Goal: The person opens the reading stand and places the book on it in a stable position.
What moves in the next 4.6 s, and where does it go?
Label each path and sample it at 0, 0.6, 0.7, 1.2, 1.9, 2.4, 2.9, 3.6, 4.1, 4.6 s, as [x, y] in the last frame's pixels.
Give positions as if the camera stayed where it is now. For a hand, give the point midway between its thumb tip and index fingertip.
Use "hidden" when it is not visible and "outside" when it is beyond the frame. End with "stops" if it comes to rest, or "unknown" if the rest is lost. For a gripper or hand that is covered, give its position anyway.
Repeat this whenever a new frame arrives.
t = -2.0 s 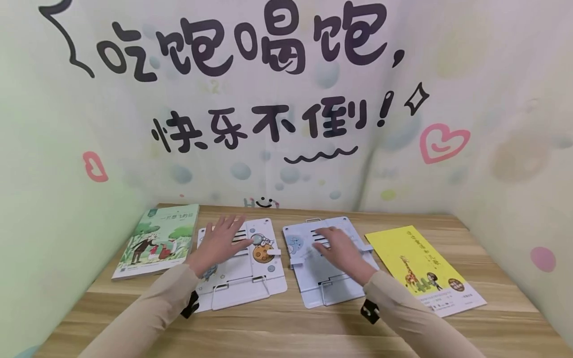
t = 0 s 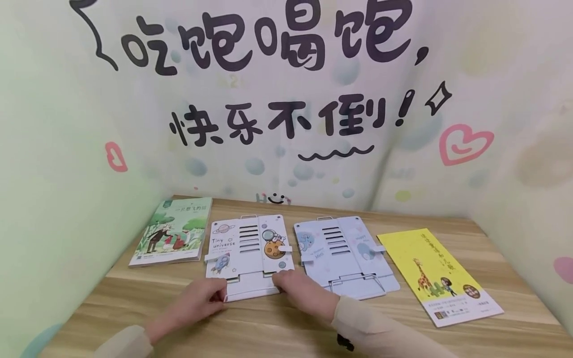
left hand: [225, 303] [210, 242] [210, 243] [210, 245] [208, 240] [206, 237] [205, 239] [235, 201] [266, 201] [267, 204]
right hand: [280, 288] [290, 239] [288, 239] [286, 241] [287, 235] [288, 235] [290, 236] [292, 238] stops

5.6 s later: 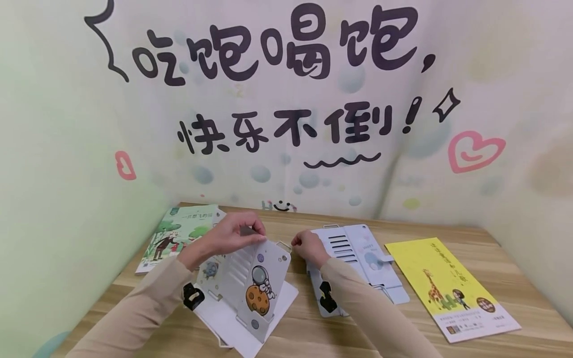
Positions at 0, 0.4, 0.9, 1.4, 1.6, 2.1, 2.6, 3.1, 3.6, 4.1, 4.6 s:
left hand: [264, 239] [265, 244] [263, 245] [269, 242] [268, 240] [258, 235] [248, 233] [255, 234] [261, 237] stops
right hand: [293, 247] [296, 251] [293, 247] [299, 248] [304, 248] [308, 253] [280, 277] [279, 288] stops

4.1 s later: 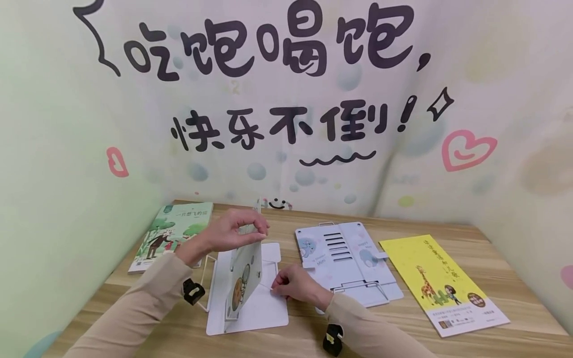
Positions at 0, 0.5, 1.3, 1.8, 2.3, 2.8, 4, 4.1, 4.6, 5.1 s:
white astronaut-print reading stand: [244, 274] [243, 275] [246, 274] [248, 276] [249, 270] [249, 270] [250, 248] [250, 246] stops
left hand: [263, 237] [260, 236] [269, 239] [270, 238] [253, 207] [253, 215] [212, 219] [210, 221] [204, 227] [204, 229]
right hand: [272, 291] [273, 290] [274, 290] [278, 294] [254, 316] [248, 303] [291, 248] [292, 243] [290, 231] [290, 227]

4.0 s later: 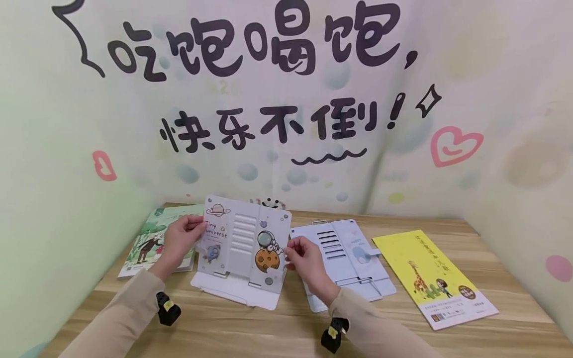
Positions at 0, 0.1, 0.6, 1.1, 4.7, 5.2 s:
green illustrated book: hidden hidden hidden hidden [133, 229] [181, 214]
left hand: [204, 221] [202, 223] [196, 229] [196, 231] unknown
right hand: [285, 248] [285, 242] [283, 230] [283, 227] [167, 269] [216, 228]

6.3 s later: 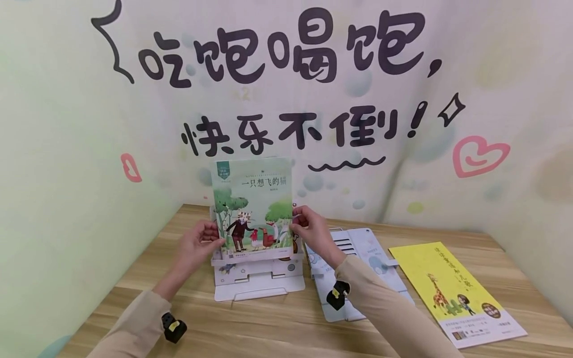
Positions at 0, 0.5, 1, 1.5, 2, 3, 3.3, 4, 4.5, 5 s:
green illustrated book: [253, 211] [256, 226] [254, 238] stops
left hand: [222, 235] [222, 244] [222, 251] [222, 250] [218, 237] [317, 274] [332, 289] [344, 304] stops
right hand: [290, 221] [290, 236] [288, 245] [289, 245] [301, 242] [379, 265] [393, 279] [389, 295] [391, 295] [393, 298]

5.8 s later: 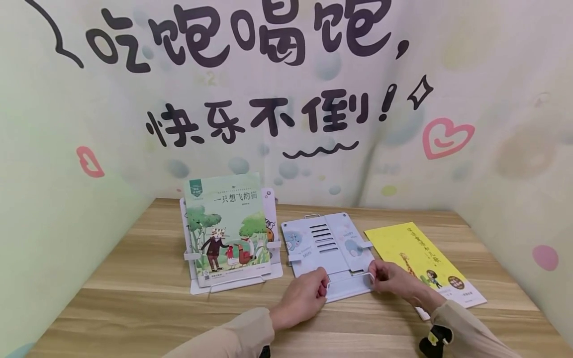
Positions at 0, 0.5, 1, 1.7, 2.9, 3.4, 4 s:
left hand: [323, 291] [321, 285] [290, 246] [291, 246] [293, 247] [295, 246] [295, 240]
right hand: [370, 282] [372, 284] [371, 243] [361, 239] [366, 233] [372, 232] [377, 235]

